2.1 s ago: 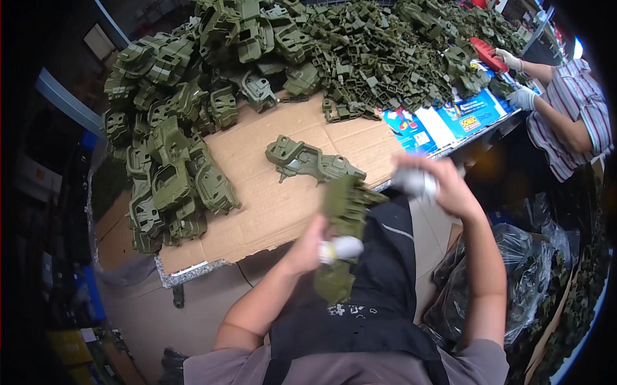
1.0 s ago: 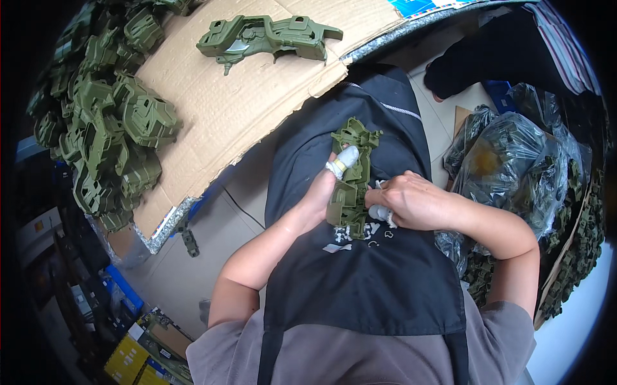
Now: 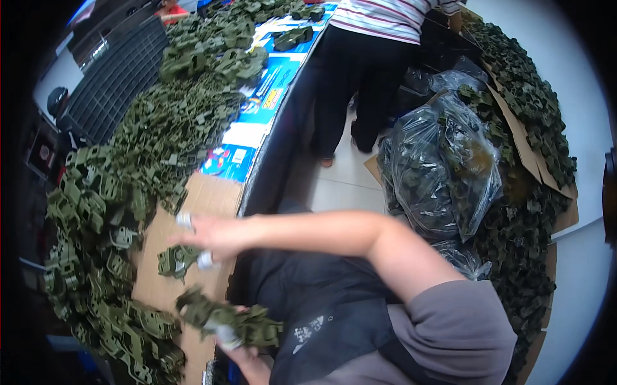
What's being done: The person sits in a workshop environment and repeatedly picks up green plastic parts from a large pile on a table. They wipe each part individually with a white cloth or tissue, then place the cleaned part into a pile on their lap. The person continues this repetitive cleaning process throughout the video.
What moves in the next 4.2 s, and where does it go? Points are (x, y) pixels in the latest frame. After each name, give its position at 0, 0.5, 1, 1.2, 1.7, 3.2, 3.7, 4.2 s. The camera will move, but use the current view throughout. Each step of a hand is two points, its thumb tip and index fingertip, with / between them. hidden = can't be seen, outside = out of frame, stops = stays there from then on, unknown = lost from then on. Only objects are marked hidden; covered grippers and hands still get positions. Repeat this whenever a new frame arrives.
green plastic toy vehicle half-shell: (229, 320) (208, 280) (228, 297) (278, 284) (302, 310) (295, 310) (298, 311) (291, 288)
green plastic toy vehicle half-shell: (179, 260) (211, 270) (230, 284) (277, 271) (296, 302) (282, 307) (283, 309) (280, 284)
left hand: (216, 324)/(220, 304) (212, 290)/(203, 272) (220, 305)/(219, 274) (284, 316)/(224, 278) (312, 309)/(316, 276) (294, 319)/(273, 298) (297, 320)/(279, 302) (308, 299)/(268, 274)
right hand: (202, 260)/(175, 241) (252, 292)/(230, 261) (275, 294)/(247, 269) (318, 277)/(293, 247) (341, 293)/(320, 279) (302, 294)/(258, 291) (300, 296)/(260, 298) (306, 293)/(270, 275)

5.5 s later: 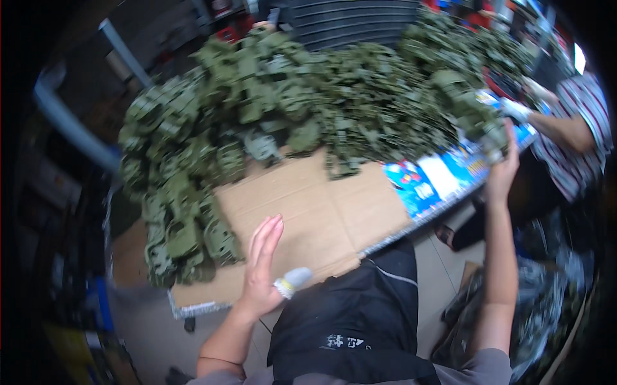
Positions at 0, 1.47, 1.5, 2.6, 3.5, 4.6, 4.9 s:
green plastic toy vehicle half-shell: hidden (226, 262) (239, 260) (282, 266) (289, 262) (298, 277) (294, 279)
green plastic toy vehicle half-shell: hidden (249, 251) (263, 248) (306, 231) stops
left hand: (311, 274)/(281, 220) (255, 286)/(225, 249) (275, 289)/(250, 252) (292, 301)/(271, 247) (302, 292)/(278, 249) (269, 276)/(292, 245) (270, 270)/(298, 258)
right hand: (491, 142)/(503, 122) (275, 270)/(257, 220) (286, 276)/(271, 224) (306, 167)/(302, 156) (369, 177)/(366, 168) (362, 160)/(356, 142) (326, 193)/(321, 184)

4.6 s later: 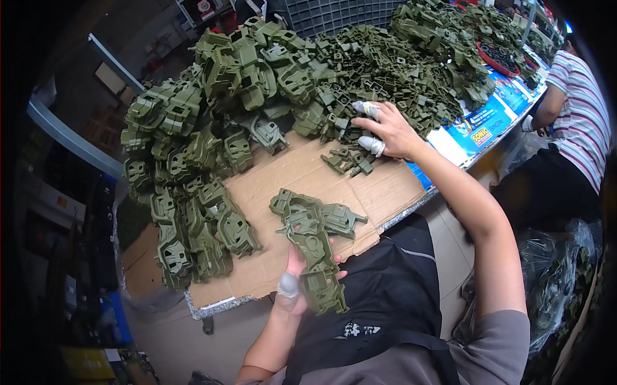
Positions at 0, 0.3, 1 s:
green plastic toy vehicle half-shell: (316, 262) (312, 266) (330, 285)
small green plastic insert: (345, 161) (345, 159) (361, 257)
left hand: (287, 264)/(305, 231) (287, 258)/(312, 244) (315, 272)/(336, 259)
right hand: (365, 139)/(356, 121) (332, 175)/(326, 168) (377, 239)/(368, 226)

